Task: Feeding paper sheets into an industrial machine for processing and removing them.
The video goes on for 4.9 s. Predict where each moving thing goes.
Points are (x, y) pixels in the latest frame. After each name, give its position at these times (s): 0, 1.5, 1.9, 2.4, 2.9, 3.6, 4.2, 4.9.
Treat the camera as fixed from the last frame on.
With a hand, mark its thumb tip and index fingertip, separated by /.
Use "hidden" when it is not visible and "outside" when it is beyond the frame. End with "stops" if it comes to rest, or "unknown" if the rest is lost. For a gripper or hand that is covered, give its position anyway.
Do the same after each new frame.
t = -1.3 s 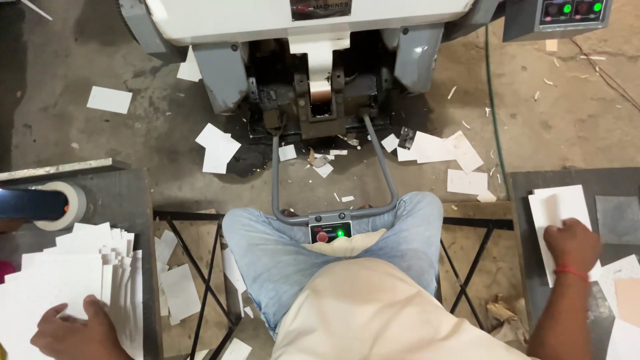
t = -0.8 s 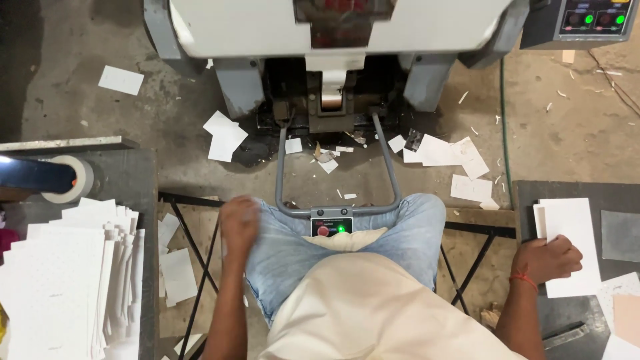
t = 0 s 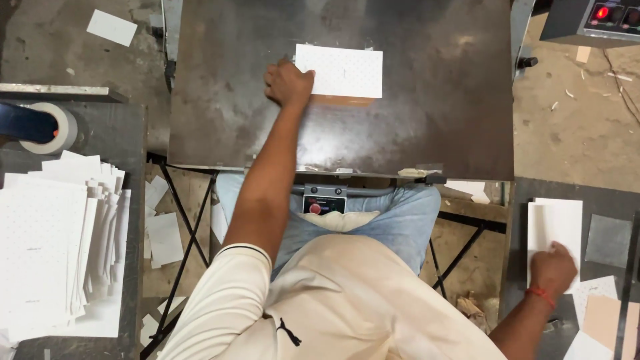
white paper sheet: (339, 72) (30, 247) (29, 250) (32, 264) stops
white paper sheet: (556, 243) (334, 65) (341, 68) (338, 28) hidden hidden hidden hidden
white paper sheet: hidden (554, 244) (554, 244) (554, 244) (554, 244) (570, 272) (575, 244) (568, 220)
left hand: (307, 72)/(284, 62) (25, 254)/(35, 266) (16, 255)/(29, 256) (49, 252)/(44, 252) (66, 266)/(46, 268) (221, 197)/(222, 192) (317, 84)/(315, 86) (313, 116)/(309, 106)
right hand: (553, 256)/(553, 251) (332, 84)/(331, 76) (329, 89)/(349, 77) (356, 79)/(359, 70) (526, 226)/(564, 244) (541, 262)/(545, 266) (544, 238)/(561, 236) (567, 228)/(561, 219)

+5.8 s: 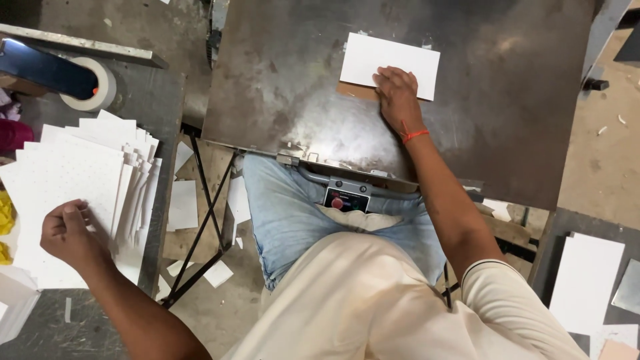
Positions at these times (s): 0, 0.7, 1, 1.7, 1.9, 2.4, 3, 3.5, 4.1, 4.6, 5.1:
white paper sheet: (390, 66) (389, 64) (387, 64) hidden hidden hidden hidden (400, 76) (96, 150) (72, 216) (78, 210)
white paper sheet: (587, 284) (587, 284) (587, 284) (587, 284) (587, 284) (586, 301) (592, 289) (615, 268) (415, 101) (393, 69) (396, 68)
left hand: (72, 213)/(76, 207) (73, 213)/(80, 208) (68, 217)/(75, 210) (87, 225)/(86, 220) (122, 204)/(118, 202) (350, 208)/(351, 205) (343, 114)/(344, 116) (358, 70)/(345, 63) (86, 187)/(72, 189) (73, 235)/(62, 235) (54, 218)/(67, 218)
right hand: (379, 90)/(374, 77) (381, 88)/(393, 74) (380, 92)/(397, 72) (574, 170)/(581, 167) (549, 256)/(589, 283) (563, 288)/(575, 292) (558, 282)/(577, 279) (602, 262)/(591, 255) (401, 120)/(393, 105) (378, 92)/(372, 82) (383, 88)/(393, 72)

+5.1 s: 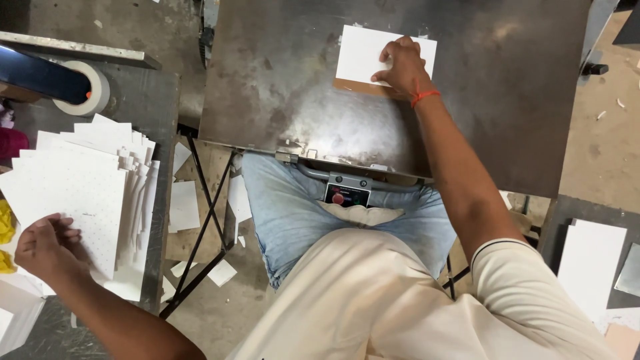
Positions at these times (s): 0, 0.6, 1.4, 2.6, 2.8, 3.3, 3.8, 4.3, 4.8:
white paper sheet: (66, 215) (63, 222) (62, 239) (62, 239) (62, 239) (62, 239) hidden hidden hidden
white paper sheet: (386, 59) (385, 60) hidden outside outside (391, 62) (90, 154) (65, 208) (65, 226)
white paper sheet: (592, 272) (592, 272) (592, 272) (613, 301) (616, 302) outside (405, 80) (386, 53) (393, 52)
left hand: (45, 223)/(59, 223) (42, 229)/(55, 226) (91, 220)/(81, 216) (217, 155)/(214, 149) (329, 94)/(328, 90) (347, 63)/(335, 59) (95, 203)/(77, 203) (72, 253)/(56, 253) (63, 210)/(69, 214)
right hand: (374, 81)/(384, 64) (376, 81)/(394, 56) (534, 247)/(585, 272) (563, 270)/(566, 277) (568, 272)/(572, 273) (610, 241)/(604, 227) (392, 99)/(382, 87) (375, 81)/(367, 68) (377, 76)/(390, 58)

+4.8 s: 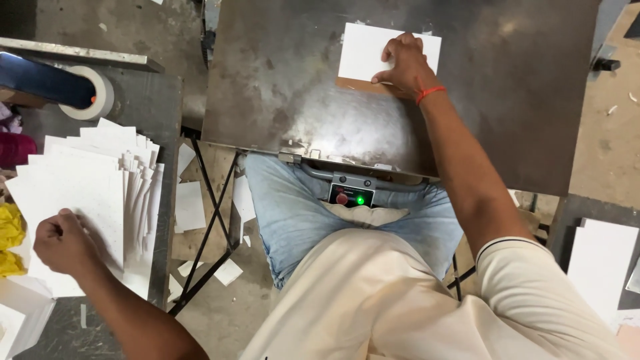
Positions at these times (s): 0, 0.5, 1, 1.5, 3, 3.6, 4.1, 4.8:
white paper sheet: (389, 57) (393, 37) hidden hidden hidden hidden hidden hidden
white paper sheet: (601, 270) (601, 270) (601, 270) (601, 279) (617, 266) (386, 69) (381, 58) (384, 62)
left hand: (66, 221)/(72, 224) (79, 216)/(73, 223) (94, 232)/(79, 236) (100, 231)/(80, 238) (335, 80)/(334, 70) (100, 207)/(97, 200) (84, 220)/(81, 216) (93, 225)/(87, 221)
right hand: (374, 79)/(387, 61) (380, 38)/(400, 27) (582, 168)/(604, 165) (561, 257)/(584, 274) (589, 269)/(592, 255) (379, 90)/(371, 78) (376, 81)/(371, 71) (375, 88)/(385, 71)

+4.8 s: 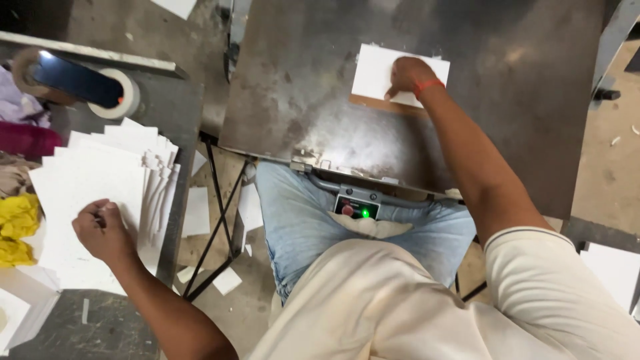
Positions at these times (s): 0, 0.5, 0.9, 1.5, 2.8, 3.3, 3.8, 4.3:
white paper sheet: (401, 76) (426, 15) hidden hidden (396, 83) (312, 22) (82, 209) (86, 224)
white paper sheet: (612, 272) (612, 272) (612, 272) outside outside (455, 127) (395, 67) (397, 70)
left hand: (110, 210)/(105, 207) (134, 211)/(113, 209) (251, 178)/(248, 172) (326, 186)/(327, 184) (372, 80)/(343, 68) (284, 48)/(270, 48) (78, 256)/(40, 265) (145, 209)/(108, 195)
right hand: (390, 100)/(400, 85) (469, 106)/(478, 91) (540, 266)/(586, 293) (583, 291)/(589, 296) (590, 217)/(578, 215) (432, 143)/(431, 123) (383, 91)/(377, 80) (381, 94)/(382, 80)

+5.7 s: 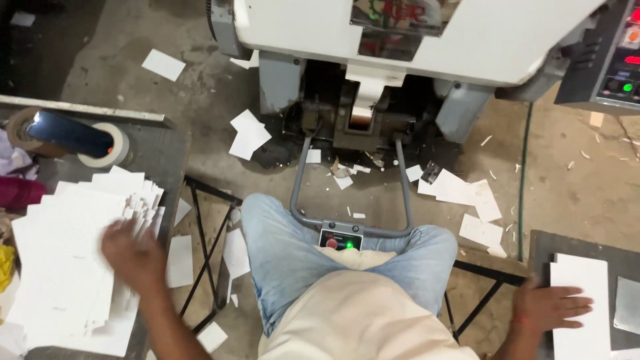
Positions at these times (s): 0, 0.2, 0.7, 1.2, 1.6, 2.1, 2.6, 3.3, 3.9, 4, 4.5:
white paper sheet: (582, 305) (589, 303) (588, 302) (601, 288) (600, 262) (383, 110) (364, 93) (362, 90) (364, 83) (361, 62) hidden
left hand: (152, 230)/(138, 225) (258, 212)/(258, 208) (337, 234)/(337, 230) (337, 132)/(340, 132) (339, 136)/(338, 141) (157, 201)/(163, 199) (82, 246)/(86, 242) (70, 250)/(78, 242) (69, 252)/(76, 245) (73, 253)/(78, 246) (101, 259)/(99, 255)
right hand: (538, 269)/(584, 290) (545, 276)/(574, 292) (557, 295)/(574, 301) (574, 295)/(579, 290) (584, 282)/(578, 277) (387, 135)/(375, 124) (367, 119)/(360, 110) (359, 117)/(367, 102) (365, 99)/(378, 83) (369, 78)/(381, 66) (548, 184)/(570, 184)

